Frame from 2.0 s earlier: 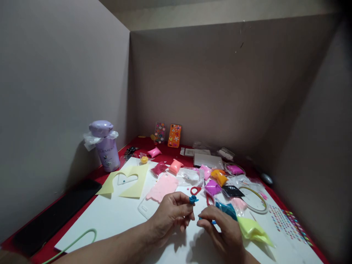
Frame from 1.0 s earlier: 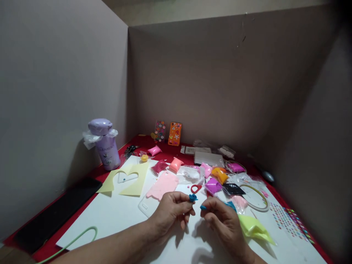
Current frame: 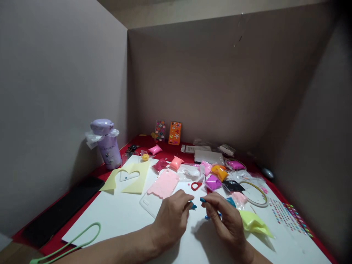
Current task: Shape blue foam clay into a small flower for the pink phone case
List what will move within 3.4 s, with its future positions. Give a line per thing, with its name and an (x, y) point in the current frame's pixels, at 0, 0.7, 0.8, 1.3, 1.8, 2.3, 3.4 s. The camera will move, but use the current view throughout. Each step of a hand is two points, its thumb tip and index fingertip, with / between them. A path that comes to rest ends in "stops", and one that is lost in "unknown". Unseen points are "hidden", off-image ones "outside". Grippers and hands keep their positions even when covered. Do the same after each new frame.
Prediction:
small blue clay petal: (202, 199) (198, 204) (198, 205) (199, 207) stops
left hand: (191, 204)/(196, 203) (197, 204)/(198, 210) (197, 205)/(199, 210) (198, 204)/(198, 210) (199, 205)/(197, 209) (200, 203)/(197, 209) (199, 202)/(195, 210)
right hand: (208, 206)/(203, 202) (202, 209)/(200, 212) (203, 209)/(201, 214) (204, 210)/(203, 214) (202, 210)/(201, 215) (202, 208)/(201, 215) (201, 211)/(202, 220)

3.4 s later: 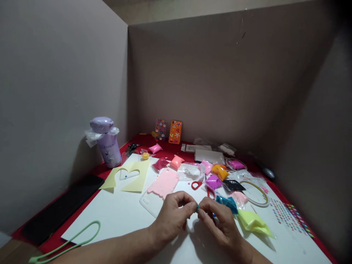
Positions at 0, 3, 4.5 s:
small blue clay petal: (197, 208) (192, 194) (202, 199)
left hand: (200, 202)/(195, 209) (192, 189)/(189, 196) (191, 197)/(192, 203)
right hand: (201, 211)/(203, 219) (214, 206)/(208, 207) (207, 200)/(206, 205)

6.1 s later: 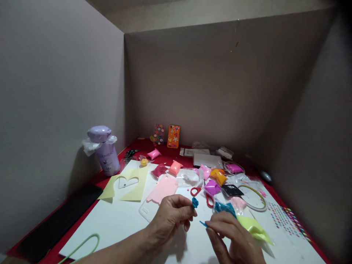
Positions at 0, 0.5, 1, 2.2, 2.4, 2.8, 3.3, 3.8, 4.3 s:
blue clay flower: (195, 202) (193, 200) (199, 206) (201, 212) (202, 212) (200, 211) (200, 212) (200, 214) (201, 216)
small blue clay petal: (203, 224) (199, 220) (198, 217) hidden hidden hidden hidden hidden hidden
left hand: (197, 208)/(193, 209) (196, 207)/(193, 209) (199, 211)/(194, 210) (202, 220)/(197, 218) (202, 219)/(197, 217) (199, 217)/(194, 214) (201, 218)/(195, 216) (201, 220)/(198, 215) (200, 220)/(198, 216)
right hand: (211, 230)/(208, 227) (209, 226)/(204, 223) (207, 224)/(203, 220) (212, 222)/(209, 217) (216, 222)/(211, 218) (213, 226)/(208, 221) (212, 225)/(208, 220) (211, 226)/(205, 217) (207, 226)/(203, 223)

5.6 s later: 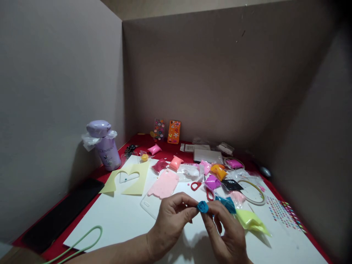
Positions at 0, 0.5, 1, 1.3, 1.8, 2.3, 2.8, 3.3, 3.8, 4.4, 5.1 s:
blue clay flower: (203, 207) (195, 197) (197, 200) (199, 203) (200, 201) (201, 204) (201, 207) (200, 206) (196, 199) (195, 198) (194, 197)
left hand: (201, 209)/(201, 209) (196, 198)/(198, 205) (197, 200)/(194, 199) (199, 202)/(194, 202) (200, 208)/(197, 205) (200, 206)/(196, 207) (202, 208)/(198, 209) (202, 208)/(199, 208) (201, 204)/(197, 205) (196, 201)/(194, 202) (193, 201)/(190, 202)
right hand: (206, 215)/(201, 211) (204, 211)/(203, 214) (202, 209)/(198, 209) (199, 209)/(195, 209) (202, 208)/(199, 208) (201, 210)/(198, 211) (202, 213)/(201, 216) (203, 211)/(202, 217) (202, 210)/(201, 213) (201, 208)/(200, 213) (206, 209)/(204, 209)

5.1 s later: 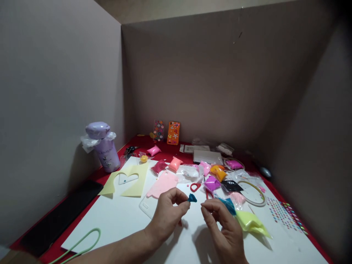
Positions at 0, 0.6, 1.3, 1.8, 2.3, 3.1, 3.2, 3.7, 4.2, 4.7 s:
blue clay flower: (192, 198) (192, 196) (172, 167) (167, 169) (168, 168) (176, 174) (177, 174) (181, 180) stops
phone case with pink clay: (158, 191) (158, 191) (158, 191) (158, 191) (166, 205) (169, 207) (169, 207) (174, 204) stops
left hand: (191, 202)/(188, 203) (194, 198)/(191, 202) (173, 171)/(171, 172) (167, 171)/(165, 172) (169, 171)/(168, 172) (176, 176)/(175, 177) (176, 176)/(176, 178) (179, 180)/(180, 181) (178, 181)/(180, 181) (178, 182)/(178, 183)
right hand: (205, 210)/(203, 210) (207, 210)/(205, 206) (202, 195)/(199, 198) (178, 186)/(179, 189) (179, 184)/(182, 189) (181, 184)/(180, 185) stops

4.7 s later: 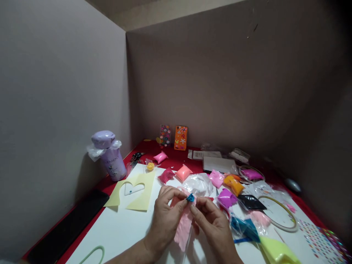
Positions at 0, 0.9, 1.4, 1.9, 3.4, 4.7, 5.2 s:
right hand: (191, 205)/(189, 204) (191, 206)/(190, 206) (191, 208)/(190, 208) (191, 207)/(190, 208) (192, 209)/(189, 207) (238, 207)/(228, 206) (217, 204)/(222, 207)

